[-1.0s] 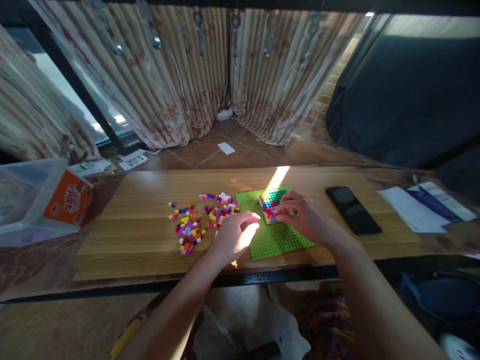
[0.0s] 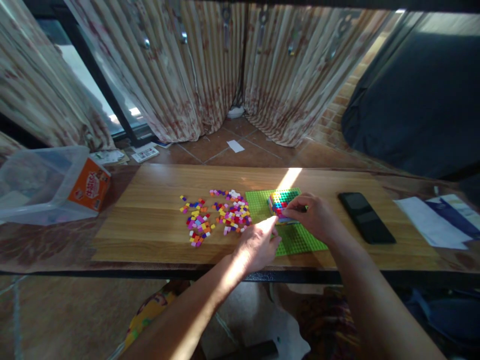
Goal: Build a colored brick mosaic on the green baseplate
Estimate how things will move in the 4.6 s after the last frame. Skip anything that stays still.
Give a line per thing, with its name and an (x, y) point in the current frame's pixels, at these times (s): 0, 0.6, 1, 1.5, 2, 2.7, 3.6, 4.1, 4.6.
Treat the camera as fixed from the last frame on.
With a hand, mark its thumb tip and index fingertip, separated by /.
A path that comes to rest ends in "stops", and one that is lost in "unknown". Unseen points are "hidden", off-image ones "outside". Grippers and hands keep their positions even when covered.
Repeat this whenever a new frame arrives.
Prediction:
small pink brick: hidden hidden (190, 221) (212, 213) (230, 211) (236, 214) (294, 213) (296, 211) hidden
left hand: (279, 238)/(284, 225) (202, 223)/(204, 223) (192, 227)/(191, 225) (210, 216)/(211, 212) (235, 216)/(233, 214) (240, 215)/(239, 223) (261, 219)/(260, 217) (246, 211)/(247, 209) (215, 213)/(222, 212)
right hand: (281, 210)/(287, 213) (287, 205)/(290, 207) (282, 202)/(285, 205) (245, 210)/(243, 211) (233, 215)/(230, 217) (239, 218)/(231, 215) (295, 215)/(295, 213) (297, 216)/(298, 215) (296, 203)/(299, 203)

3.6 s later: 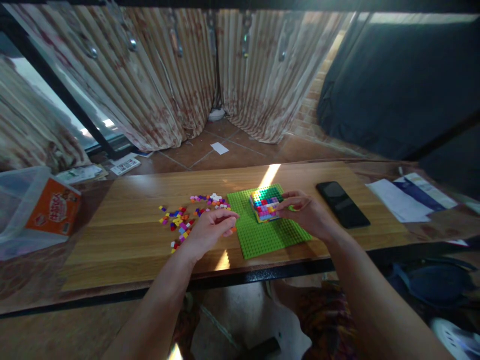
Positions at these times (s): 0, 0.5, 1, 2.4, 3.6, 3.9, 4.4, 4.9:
small pink brick: hidden hidden hidden (190, 224) (206, 221) (207, 220) (225, 219) (265, 212)
left hand: (240, 221)/(241, 219) (224, 216)/(226, 213) (195, 221)/(204, 218) (185, 233)/(188, 228) (205, 223)/(207, 226) (203, 222)/(207, 223) (227, 225)/(228, 223) (252, 227)/(255, 222)
right hand: (276, 212)/(276, 211) (276, 214)/(278, 212) (275, 201)/(278, 200) (246, 205)/(247, 205) (207, 219)/(208, 226) (210, 220)/(210, 213) (228, 221)/(225, 222) (270, 213)/(268, 216)

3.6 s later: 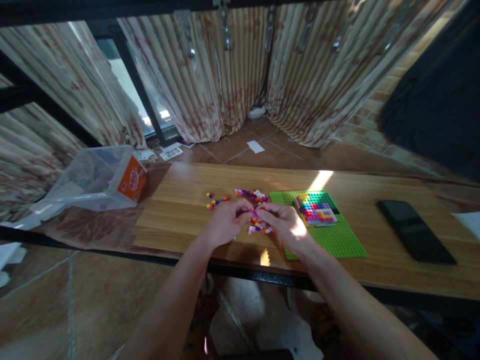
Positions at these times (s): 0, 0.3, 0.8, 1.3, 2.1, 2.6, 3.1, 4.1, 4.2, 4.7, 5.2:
small pink brick: (254, 213) (253, 212) (274, 215) (316, 217) (315, 215) (316, 218) (315, 217) (316, 217) (316, 217) (314, 217) (308, 217)
left hand: (253, 215)/(253, 217) (251, 213)/(253, 215) (276, 221)/(276, 220) (298, 229)/(302, 225) (307, 241)/(316, 225) (255, 225)/(260, 226) (271, 224)/(271, 229) (313, 222)/(310, 222) (313, 221)/(310, 222) (310, 221)/(306, 224) (310, 222)/(306, 225)
right hand: (257, 211)/(255, 218) (257, 213)/(255, 206) (278, 217)/(274, 218) (322, 219)/(317, 222) (322, 215)/(320, 219) (319, 218)/(320, 220) (321, 218)/(320, 221) (324, 216)/(322, 221) (324, 215)/(322, 221) (324, 216)/(322, 221) (313, 215)/(317, 221)

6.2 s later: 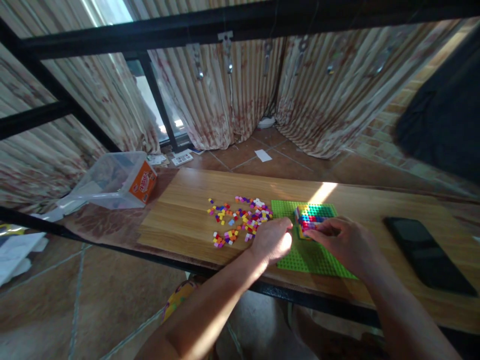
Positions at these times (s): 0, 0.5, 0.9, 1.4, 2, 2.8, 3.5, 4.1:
pile of loose colored bricks: (240, 219) (240, 219) (237, 223) (237, 230) (241, 230) (241, 229) (238, 222) (242, 223)
left hand: (286, 233)/(291, 232) (254, 214)/(257, 215) (220, 200)/(220, 194) (237, 201)/(243, 195) (223, 203)/(231, 197) (218, 204)/(226, 198) (216, 194)/(219, 192) (273, 258)/(272, 244)
right hand: (307, 229)/(317, 236) (296, 223)/(297, 226) (251, 214)/(255, 199) (241, 204)/(237, 197) (261, 209)/(254, 203) (250, 213)/(252, 200) (223, 243)/(232, 213) (281, 269)/(275, 243)

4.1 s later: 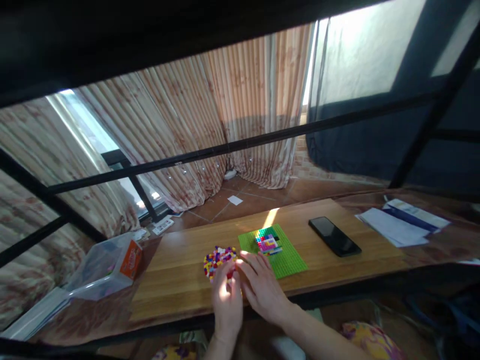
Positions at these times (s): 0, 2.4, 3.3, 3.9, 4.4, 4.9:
black smartphone: (334, 236) (334, 236) (324, 243) (326, 246) stops
left hand: (236, 276)/(236, 268) (195, 271)/(191, 266) stops

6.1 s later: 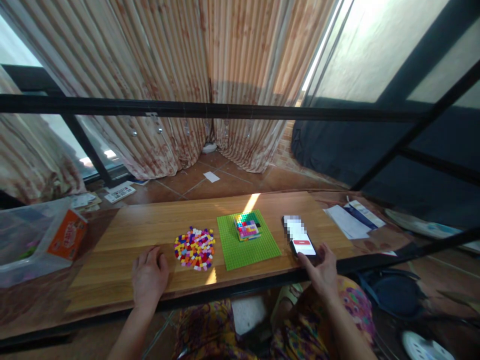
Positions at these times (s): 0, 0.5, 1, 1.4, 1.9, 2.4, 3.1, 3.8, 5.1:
small magenta brick: hidden hidden hidden hidden hidden (210, 268) (225, 263) (177, 264) (192, 256)
left hand: (162, 255)/(162, 249) (162, 255)/(161, 250) (162, 255)/(160, 249) (162, 255)/(161, 249) (162, 258)/(162, 250) (162, 258)/(163, 250) (161, 258)/(163, 250) (177, 256)/(181, 256) (195, 245)/(199, 249)
right hand: (302, 252)/(323, 243) (297, 252)/(316, 240) (271, 257)/(276, 242) (263, 260)/(267, 250) (249, 265)/(249, 256) (210, 272)/(213, 269) (225, 265)/(221, 263) (207, 232)/(202, 232) (206, 241)/(202, 241)

